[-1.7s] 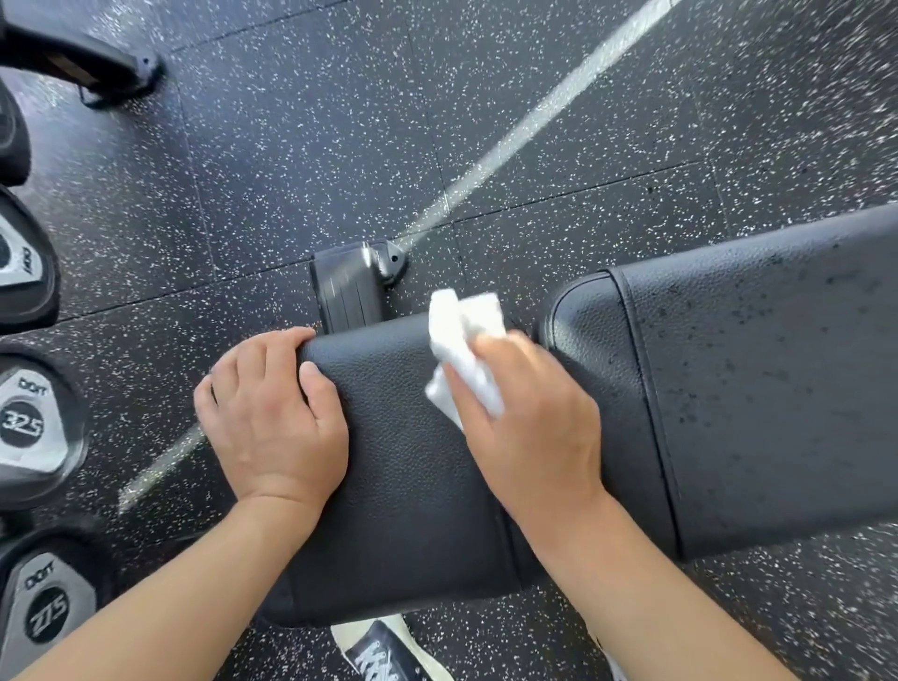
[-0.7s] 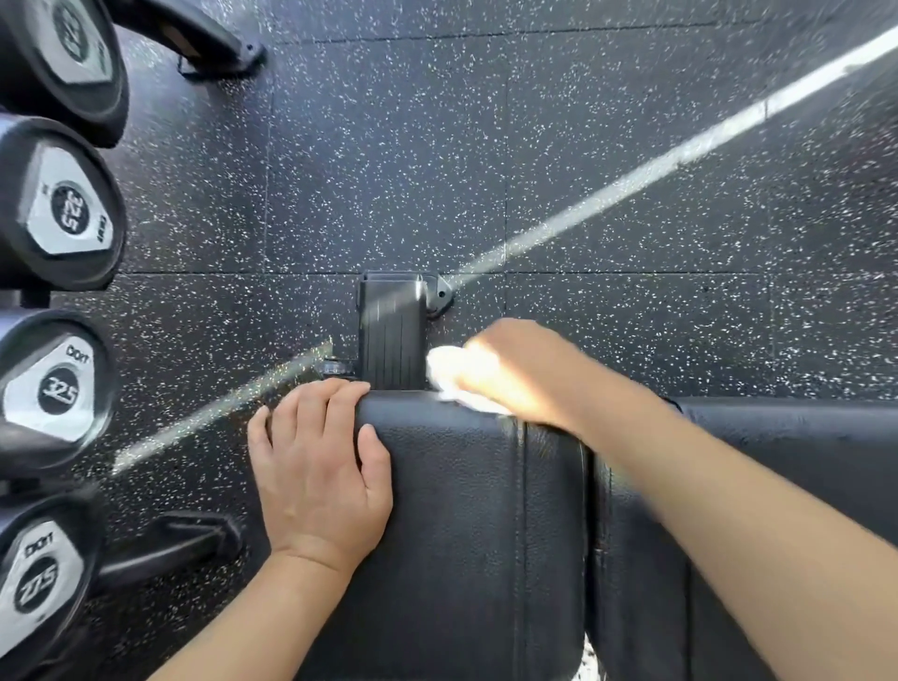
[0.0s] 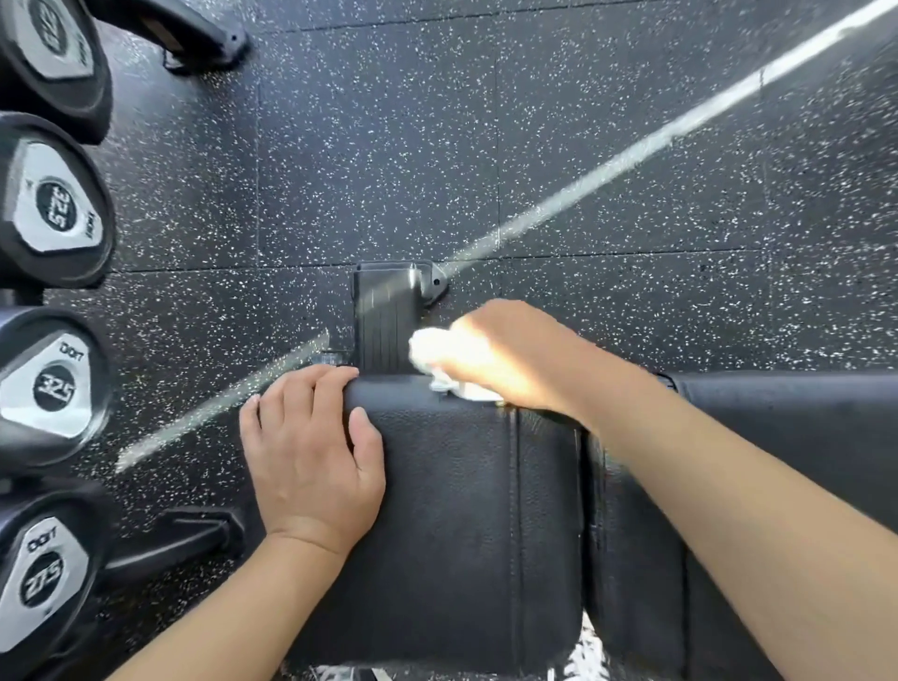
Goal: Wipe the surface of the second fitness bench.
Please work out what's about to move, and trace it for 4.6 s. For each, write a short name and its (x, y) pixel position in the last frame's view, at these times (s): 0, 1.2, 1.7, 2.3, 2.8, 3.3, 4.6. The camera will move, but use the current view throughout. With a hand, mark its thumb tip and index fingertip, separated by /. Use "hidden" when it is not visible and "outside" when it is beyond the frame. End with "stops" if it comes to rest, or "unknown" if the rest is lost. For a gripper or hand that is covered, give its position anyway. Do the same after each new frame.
crumpled white wipe: (446, 359) (200, 477) (210, 571) (219, 598) (453, 368) (457, 596) (577, 636)
left hand: (355, 411)/(347, 377) (257, 552)/(280, 513) (278, 632)/(288, 579) (272, 654)/(253, 592) (307, 516)/(290, 445) (465, 392)/(457, 381) (380, 535)/(436, 478)
right hand: (436, 355)/(487, 386) (204, 497)/(238, 476) (230, 595)/(232, 566) (244, 617)/(259, 604) (451, 384)/(484, 368) (499, 610)/(492, 609) (564, 644)/(562, 664)

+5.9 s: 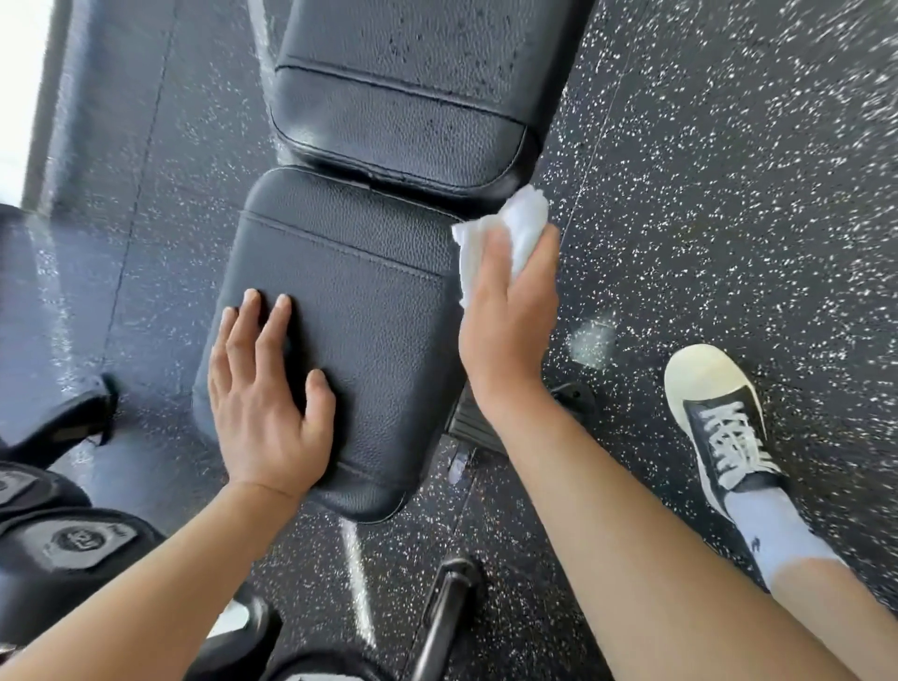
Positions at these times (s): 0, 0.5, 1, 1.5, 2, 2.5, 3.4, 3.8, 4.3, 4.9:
crumpled white wipe: (502, 236) (462, 350) (489, 140) (258, 98) (434, 131) (288, 99) (341, 13) outside (373, 11) (306, 51)
left hand: (312, 371)/(277, 302) (319, 369)/(284, 305) (256, 174)/(270, 191) (241, 174)/(259, 210) (237, 188)/(263, 219) (237, 199)/(260, 225) (234, 196)/(257, 222) (238, 198)/(254, 222) (236, 195)/(263, 213) (237, 186)/(268, 215)
right hand: (504, 228)/(505, 244) (454, 358)/(474, 366) (484, 166)/(507, 144) (265, 109)/(263, 86) (443, 118)/(464, 129) (309, 95)/(293, 81) (350, 27)/outside outside outside (327, 28)/(319, 18)

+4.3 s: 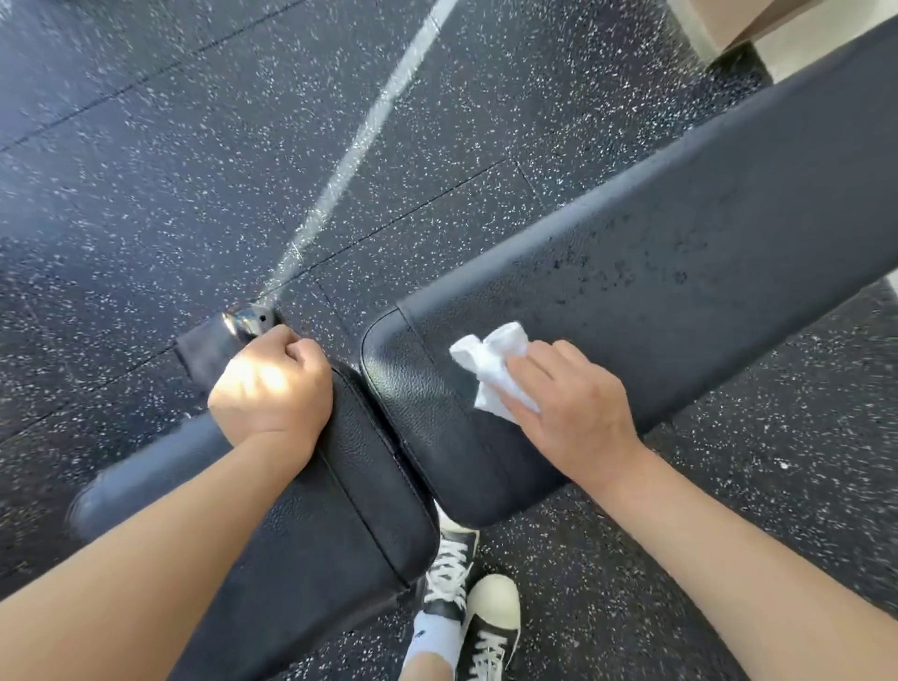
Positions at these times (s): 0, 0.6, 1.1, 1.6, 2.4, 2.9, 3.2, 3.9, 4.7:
crumpled white wipe: (491, 365) (428, 327) (378, 328) (593, 292) (552, 367) (704, 282) (495, 329) (684, 300) (700, 194)
left hand: (284, 347)/(294, 367) (292, 344)/(296, 375) (317, 352)/(314, 367) (426, 294)/(427, 284) (427, 275)/(420, 287) (426, 280)/(419, 290) (424, 280)/(423, 288) (432, 277)/(435, 288) (431, 278)/(427, 288)
right hand: (514, 367)/(523, 373) (455, 332)/(456, 320) (378, 347)/(385, 320) (585, 300)/(603, 296) (553, 385)/(565, 377) (704, 285)/(727, 299) (498, 362)/(510, 336) (680, 296)/(693, 305) (704, 186)/(712, 186)

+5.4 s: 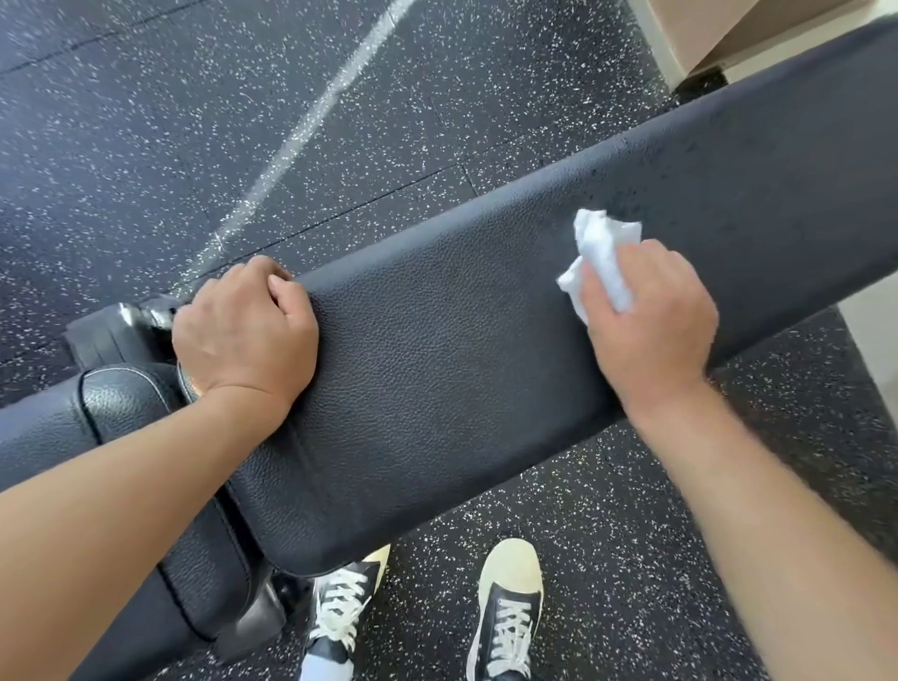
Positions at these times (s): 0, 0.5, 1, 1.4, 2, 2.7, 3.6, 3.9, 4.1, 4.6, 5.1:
crumpled white wipe: (598, 258) (380, 411) (364, 427) (583, 362) (442, 442) (511, 324) (741, 226) (543, 129) (663, 251) (580, 80) (723, 248)
left hand: (273, 278)/(282, 290) (272, 280)/(274, 304) (312, 279)/(307, 290) (363, 286)/(355, 249) (491, 164)/(463, 204) (482, 171)/(462, 204) (487, 171)/(475, 203) stops
right hand: (600, 253)/(622, 273) (391, 415)/(390, 395) (366, 441)/(375, 411) (578, 371)/(600, 365) (443, 465)/(467, 455) (502, 357)/(510, 316) (733, 226)/(740, 252) (531, 163)/(549, 148) (676, 252)/(683, 263) (575, 101)/(589, 95) (724, 245)/(756, 257)

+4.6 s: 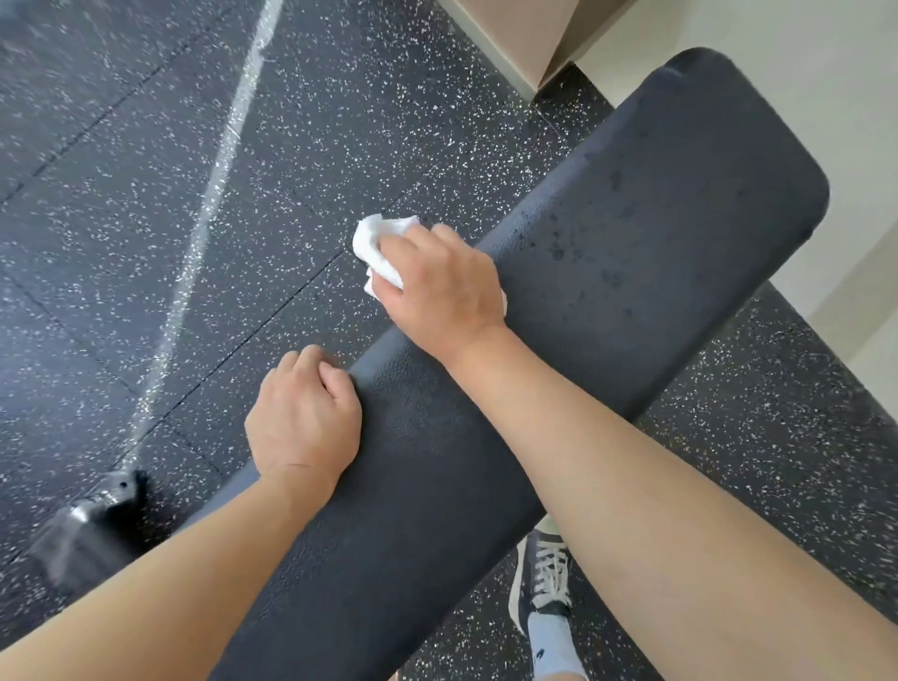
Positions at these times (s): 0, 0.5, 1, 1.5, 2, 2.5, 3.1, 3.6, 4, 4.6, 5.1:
crumpled white wipe: (380, 248) (560, 367) (435, 449) (365, 357) (384, 333) (543, 208) (501, 175) (499, 203) (375, 407) (501, 384) (691, 287)
left hand: (320, 366)/(330, 382) (319, 368)/(328, 385) (319, 367)/(328, 387) (319, 367)/(325, 389) (320, 367)/(330, 385) (319, 367)/(326, 387) (318, 367)/(327, 387) (317, 369)/(327, 387) (326, 373)/(335, 386) (439, 314)/(422, 309) (489, 234)/(482, 229)
right hand: (383, 269)/(395, 257) (561, 362)/(588, 373) (438, 444)/(446, 438) (374, 373)/(389, 372) (390, 351)/(409, 344) (536, 215)/(558, 225) (502, 183)/(517, 172) (482, 218)/(495, 200) (375, 427)/(392, 421) (493, 399)/(517, 400) (688, 292)/(704, 299)

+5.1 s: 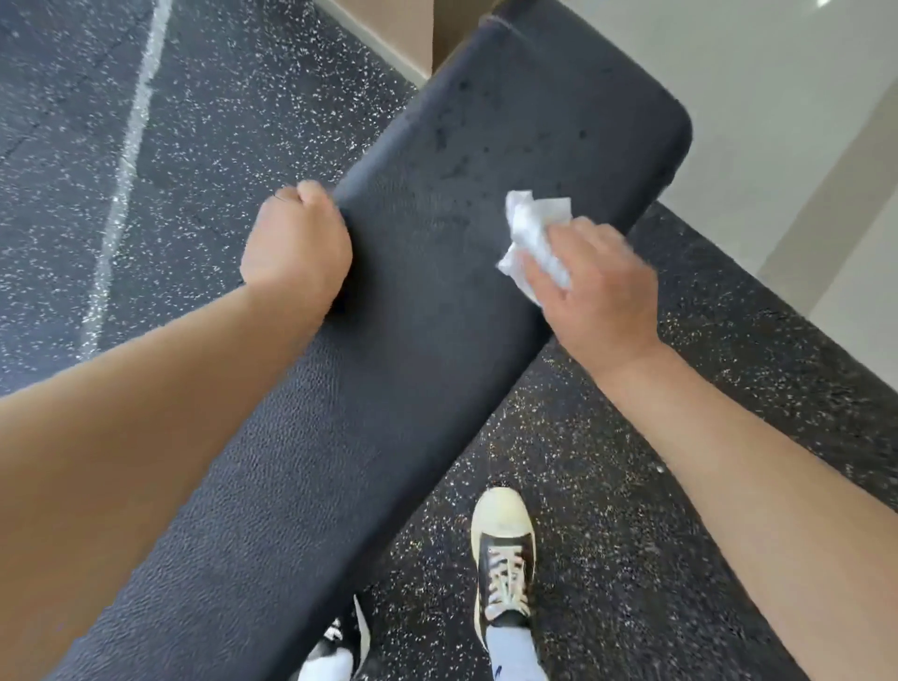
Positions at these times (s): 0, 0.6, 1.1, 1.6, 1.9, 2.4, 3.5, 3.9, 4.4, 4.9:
crumpled white wipe: (533, 241) (528, 263) (398, 300) (417, 237) (502, 194) (407, 161) (422, 76) (542, 61) (413, 157) (366, 153)
left hand: (312, 216)/(316, 214) (312, 180)/(323, 218) (307, 182)/(315, 221) (304, 188)/(315, 224) (304, 185)/(315, 219) (307, 187)/(314, 225) (322, 179)/(334, 210) stops
right hand: (529, 247)/(552, 253) (535, 262)/(553, 278) (416, 319)/(411, 310) (423, 249)/(423, 213) (490, 210)/(508, 182) (394, 191)/(423, 189) (424, 106)/(444, 91) (532, 63)/(559, 90) (406, 188)/(421, 163) (385, 165)/(367, 137)

